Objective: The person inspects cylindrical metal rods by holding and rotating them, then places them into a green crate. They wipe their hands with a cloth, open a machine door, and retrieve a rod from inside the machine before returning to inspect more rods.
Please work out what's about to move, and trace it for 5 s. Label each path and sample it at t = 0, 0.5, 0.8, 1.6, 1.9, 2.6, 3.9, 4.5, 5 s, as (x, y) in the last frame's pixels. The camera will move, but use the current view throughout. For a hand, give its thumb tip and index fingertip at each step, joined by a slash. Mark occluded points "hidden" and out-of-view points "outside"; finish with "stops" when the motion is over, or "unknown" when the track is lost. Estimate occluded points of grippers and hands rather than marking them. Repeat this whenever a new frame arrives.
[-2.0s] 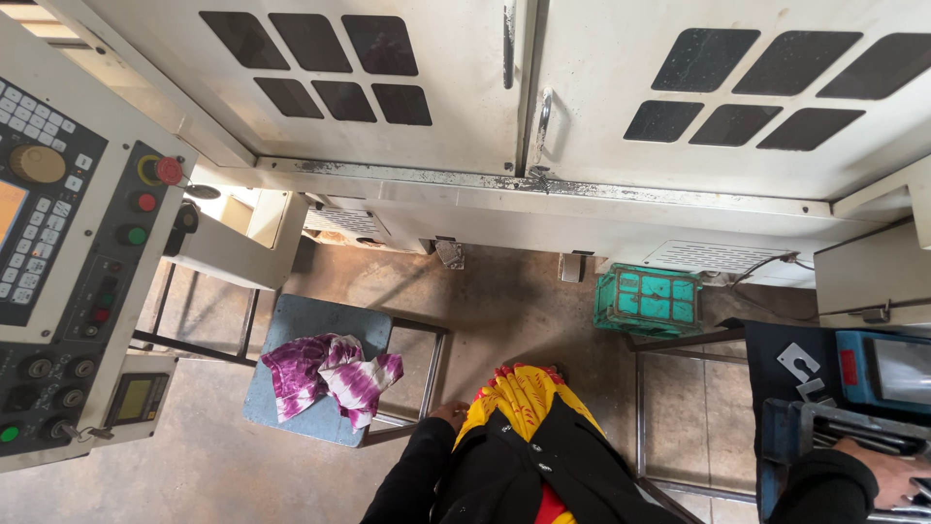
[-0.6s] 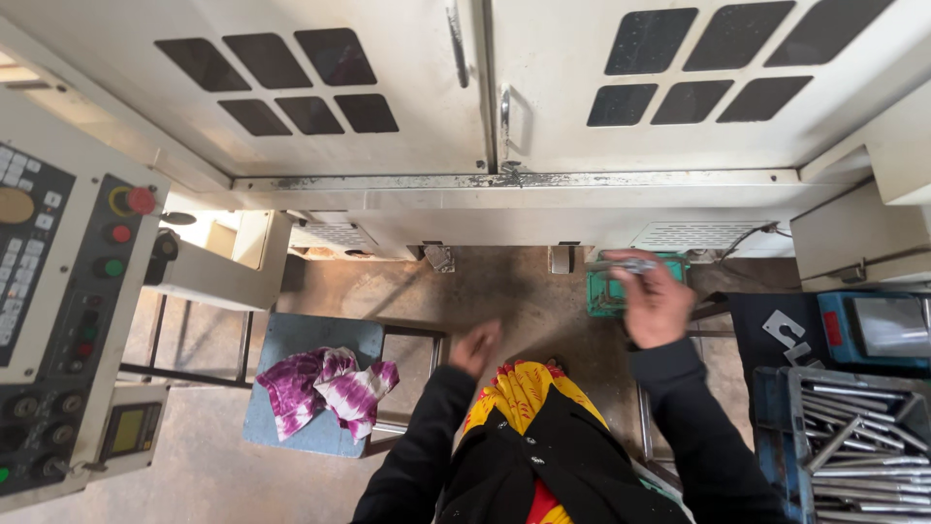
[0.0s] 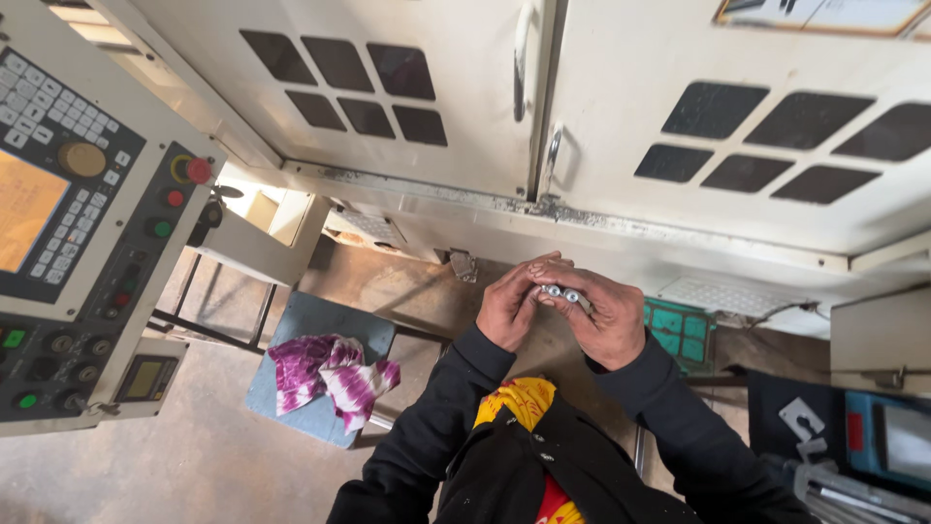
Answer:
cream sliding machine door with long handle: (364, 70) (364, 70) (364, 70) (364, 70) (364, 70) (370, 70) (302, 52) (248, 50) (221, 46)
cream sliding machine door with short handle: (756, 105) (756, 105) (756, 105) (756, 105) (756, 105) (768, 119) (782, 118) (762, 110) (761, 108)
cylindrical metal rod: (553, 291) (574, 261) (593, 250) (512, 305) (487, 283) (492, 112) (427, 98) (348, 101) (311, 96)
cylindrical metal rod: (575, 297) (581, 262) (600, 251) (518, 308) (498, 285) (556, 143) stops
left hand: (535, 291)/(554, 266) (569, 302)/(573, 291) (552, 316)/(555, 308) (496, 272)/(524, 274) (493, 269)/(498, 260) (501, 91)/(519, 85) (445, 90)/(451, 97) (354, 66)/(362, 75) (315, 56)/(323, 65)
right hand: (549, 295)/(546, 272) (565, 256)/(557, 262) (583, 226)/(575, 232) (527, 301)/(505, 290) (497, 283)/(504, 257) (544, 131)/(548, 146) stops

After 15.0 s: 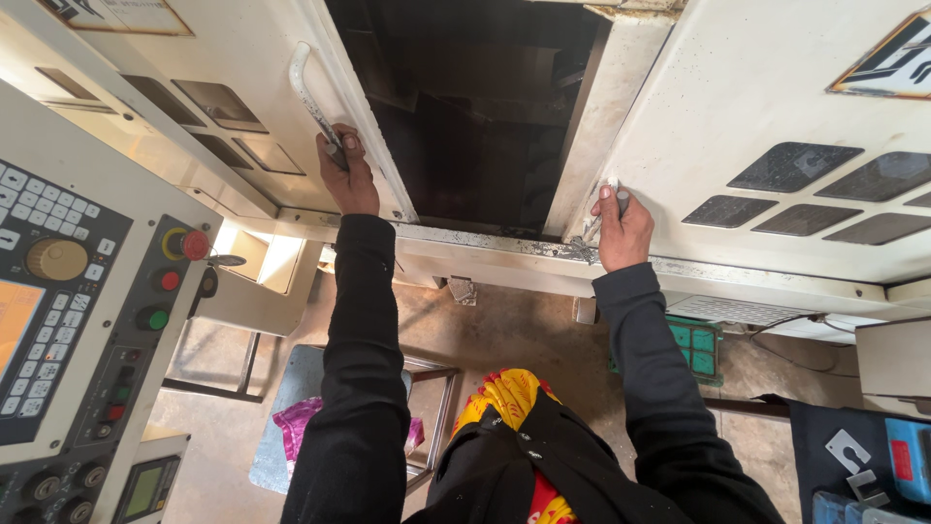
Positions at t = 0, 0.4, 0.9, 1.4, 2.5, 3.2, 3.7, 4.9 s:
cream sliding machine door with long handle: (202, 92) (204, 90) (205, 90) (206, 92) (202, 92) (205, 90) (202, 88) outside
cylindrical metal rod: (339, 156) (339, 156) (340, 155) (337, 157) (335, 156) (335, 156) (334, 155) (382, 77)
left hand: (348, 121)/(351, 124) (348, 120)/(350, 121) (348, 121)/(352, 121) (349, 124)/(350, 123) (345, 123)/(348, 124) (345, 120)/(349, 121) (345, 122)/(350, 120) (369, 82)/(373, 53)
right hand: (607, 185)/(598, 208) (607, 185)/(598, 208) (608, 185)/(600, 207) (607, 187)/(599, 207) (606, 188)/(598, 207) (604, 187)/(598, 202) (599, 197)/(602, 203) (609, 224)/(602, 226)

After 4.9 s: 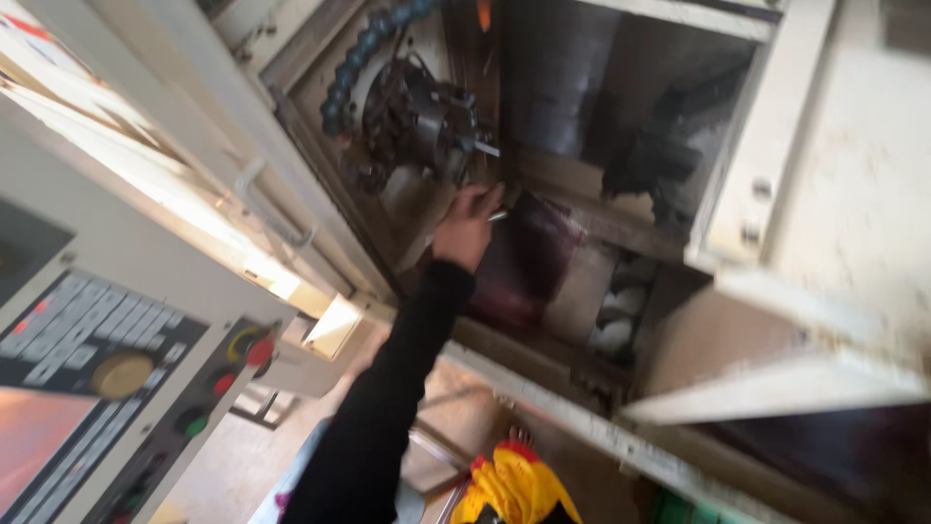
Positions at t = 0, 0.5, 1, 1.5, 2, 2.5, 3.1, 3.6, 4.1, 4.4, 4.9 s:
cylindrical metal rod: (492, 217) (498, 208) (458, 322) (458, 320) (458, 320) (455, 315) (485, 321) outside outside outside outside
cylindrical metal rod: hidden (567, 352) (490, 152) (471, 144) (467, 145) (462, 141) (477, 150) hidden hidden hidden hidden
cylindrical metal rod: (486, 148) (511, 204) (464, 324) (467, 316) (467, 318) (464, 314) (474, 316) (905, 511) outside (864, 436) (575, 416)
cylindrical metal rod: hidden hidden hidden hidden hidden hidden hidden outside outside (892, 444) (581, 417)
left hand: (477, 218)/(490, 192) (515, 207)/(522, 200) (466, 326)/(476, 304) (464, 332)/(472, 310) (467, 328)/(473, 308) (465, 323)/(473, 304) (492, 308)/(493, 301) (917, 460)/(921, 483) outside (857, 390)/(863, 395) (577, 419)/(570, 402)
right hand: (700, 440)/(690, 436) (586, 329)/(573, 322) (524, 142)/(546, 143) (475, 116)/(524, 119) (452, 134)/(515, 125) (449, 122)/(517, 109) (504, 335)/(507, 309) outside outside outside outside

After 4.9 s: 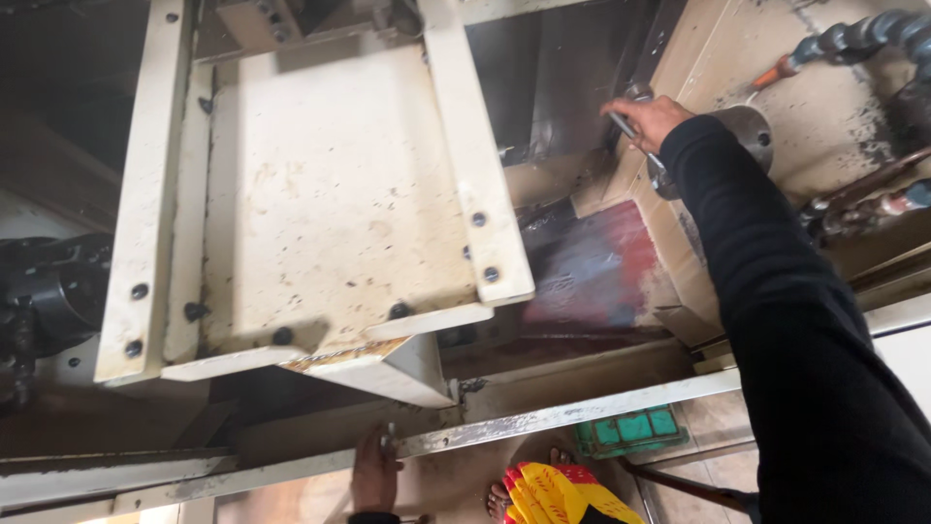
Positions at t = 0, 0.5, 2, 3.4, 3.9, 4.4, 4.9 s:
cream sliding machine door with long handle: (87, 473) (87, 473) (87, 473) (87, 473) (87, 473) (87, 473) outside
cylindrical metal rod: (634, 138) (632, 172) (648, 168) stops
cylindrical metal rod: (388, 438) (385, 440) (384, 437) (369, 437) outside outside outside
cylindrical metal rod: (393, 435) (386, 436) (385, 433) (373, 434) outside outside outside
left hand: (401, 435)/(393, 423) (389, 439)/(386, 428) (393, 428)/(389, 417) (381, 417)/(379, 418) outside outside outside
right hand: (625, 141)/(593, 105) (644, 199)/(608, 179) (561, 192)/(559, 164) (578, 215)/(576, 185) (516, 297)/(514, 266) (515, 323)/(516, 299) (600, 347)/(605, 332)

